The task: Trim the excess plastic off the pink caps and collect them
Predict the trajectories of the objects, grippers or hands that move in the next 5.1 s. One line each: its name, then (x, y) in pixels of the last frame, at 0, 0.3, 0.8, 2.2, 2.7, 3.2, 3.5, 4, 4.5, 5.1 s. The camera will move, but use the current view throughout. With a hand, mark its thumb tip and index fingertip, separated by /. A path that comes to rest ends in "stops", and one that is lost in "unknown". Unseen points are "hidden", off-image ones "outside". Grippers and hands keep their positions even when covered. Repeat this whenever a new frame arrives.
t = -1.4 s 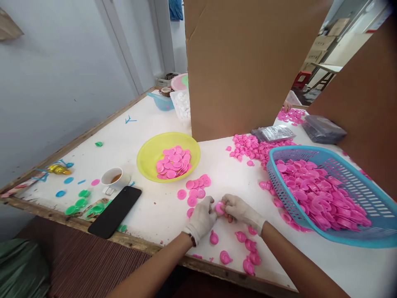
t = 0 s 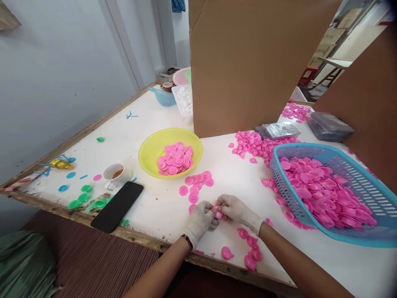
pink spouted cap: (226, 253) (226, 253) (226, 253) (216, 205) (216, 206) hidden hidden hidden hidden hidden
pink spouted cap: (243, 233) (243, 233) (243, 233) (243, 233) (243, 233) (240, 223) (216, 203) (217, 199) (217, 206) (222, 193)
pink plastic disc: hidden hidden hidden hidden hidden hidden (204, 174) (216, 194) (217, 200) hidden
right hand: (220, 209)/(219, 208) (218, 210)/(217, 209) (220, 208)/(221, 207) (221, 206)/(218, 204) (219, 205)/(219, 204) (225, 180)/(221, 180) (209, 176)/(205, 173) (222, 196)/(216, 196) (216, 202)/(217, 201) (227, 190)/(229, 189)

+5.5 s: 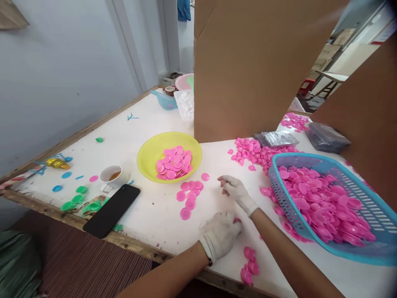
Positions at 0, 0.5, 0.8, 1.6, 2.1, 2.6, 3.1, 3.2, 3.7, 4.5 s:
pink spouted cap: (237, 222) (215, 206) (217, 208) (218, 211) (251, 190) hidden hidden hidden hidden hidden
pink plastic disc: (205, 176) (221, 199) (216, 202) (217, 205) hidden hidden hidden hidden hidden hidden
pink spouted cap: (249, 253) (249, 253) (249, 253) (249, 253) (249, 253) (230, 228) (215, 209) (218, 210) (219, 214) (259, 193)
pink plastic disc: hidden hidden hidden hidden hidden (197, 190) (221, 208) (217, 207) (218, 209) hidden
left hand: (237, 231)/(238, 229) (215, 204)/(214, 206) (222, 200)/(215, 204) (221, 207)/(215, 206) (223, 220)/(221, 218) (234, 235)/(231, 231) (217, 207)/(215, 209) (222, 208)/(216, 208) (225, 208)/(217, 208) (225, 224)/(223, 225)
right hand: (224, 183)/(220, 180) (220, 194)/(220, 194) (217, 205)/(218, 204) (216, 207)/(216, 206) (250, 194)/(244, 194) (202, 188)/(197, 189) (225, 205)/(224, 209) (221, 209)/(221, 210) (218, 209)/(215, 208) (259, 197)/(249, 197)

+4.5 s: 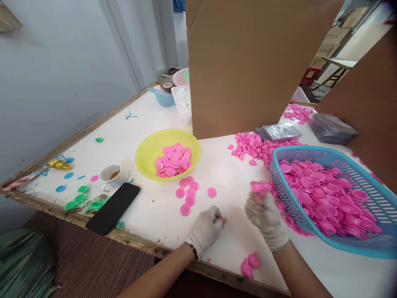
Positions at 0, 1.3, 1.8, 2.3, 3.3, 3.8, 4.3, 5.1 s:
pink spouted cap: (254, 260) (224, 215) (223, 217) (223, 215) hidden hidden hidden hidden
pink plastic disc: (212, 192) (223, 211) (223, 212) (222, 209) hidden hidden hidden hidden
pink spouted cap: (246, 269) (246, 269) (246, 269) (246, 269) (214, 212) (215, 215) stops
pink plastic disc: hidden hidden hidden hidden (201, 190) (214, 210) stops
left hand: (224, 220)/(222, 221) (222, 208)/(222, 214) (226, 211)/(221, 210) (225, 213)/(220, 208) (212, 213)/(215, 209) (219, 205)/(212, 208) (219, 211)/(212, 209) (218, 212)/(213, 210)
right hand: (257, 193)/(248, 192) (226, 211)/(225, 212) (221, 208)/(223, 210) (221, 209)/(222, 210) (205, 189)/(202, 189) (215, 212)/(216, 210) stops

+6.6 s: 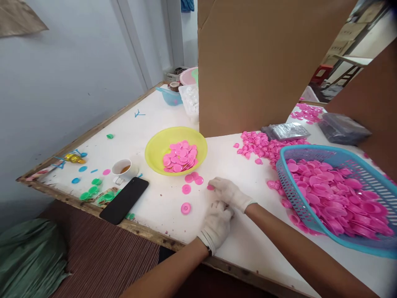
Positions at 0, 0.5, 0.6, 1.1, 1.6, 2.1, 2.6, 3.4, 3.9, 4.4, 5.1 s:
pink plastic disc: (211, 187) (238, 202) (238, 201) (226, 201) (226, 199) (284, 176) hidden hidden hidden hidden hidden
pink plastic disc: hidden hidden hidden hidden hidden (200, 178) (200, 179) (254, 191) (253, 179) (264, 180) (269, 185)
handful of pink spouted caps: hidden hidden hidden hidden hidden hidden hidden hidden (254, 140) (245, 183) (248, 199)
left hand: (227, 213)/(232, 215) (227, 200)/(230, 204) (224, 196)/(227, 200) (227, 201)/(224, 199) (226, 201)/(224, 200) (200, 206)/(201, 202) (205, 207)/(209, 202) (237, 180)/(235, 169) (261, 145)/(258, 142) (253, 178)/(253, 172) (238, 211)/(243, 206)
right hand: (216, 192)/(212, 192) (243, 201)/(242, 205) (241, 202)/(240, 204) (225, 201)/(225, 202) (225, 200)/(227, 203) (278, 185)/(260, 183) (198, 177)/(199, 176) (260, 192)/(256, 186) (256, 183)/(255, 180) (270, 181)/(266, 175) (272, 185)/(272, 187)

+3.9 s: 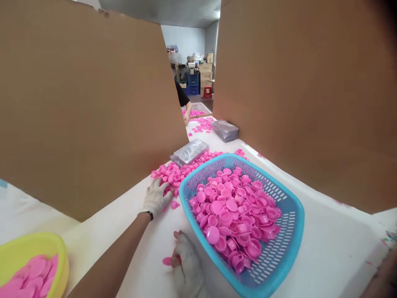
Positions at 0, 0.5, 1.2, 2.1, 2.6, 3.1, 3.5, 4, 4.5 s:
pink plastic disc: (168, 261) (176, 259) (183, 264) (184, 264) (185, 262) (202, 294) outside stops
handful of pink spouted caps: (166, 184) (167, 266) outside outside outside outside outside outside outside
left hand: (170, 191)/(169, 187) (169, 258)/(169, 243) outside outside outside outside outside outside outside
right hand: (175, 264)/(170, 263) (183, 256)/(178, 246) (185, 266)/(189, 263) (186, 266)/(190, 262) (187, 266)/(191, 263) outside/(206, 295) outside outside outside

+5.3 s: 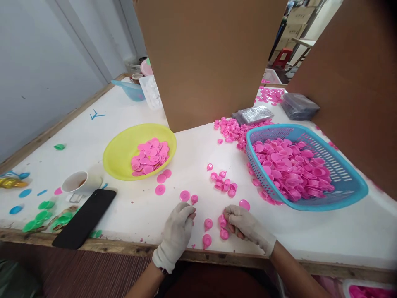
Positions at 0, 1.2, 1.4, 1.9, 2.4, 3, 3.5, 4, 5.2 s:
left hand: (191, 214)/(197, 213) (217, 212)/(217, 212) (219, 226)/(220, 221) (217, 210)/(220, 213) (210, 183)/(211, 184) (204, 183)/(208, 181) (211, 169)/(213, 168) (216, 211)/(216, 209) (189, 223)/(191, 213)
right hand: (232, 219)/(230, 220) (243, 203)/(240, 201) (234, 195)/(229, 191) (233, 190)/(232, 194) (229, 180)/(228, 181) (228, 190)/(225, 189) (225, 178)/(221, 178) (224, 169)/(219, 167) (212, 215)/(209, 213)

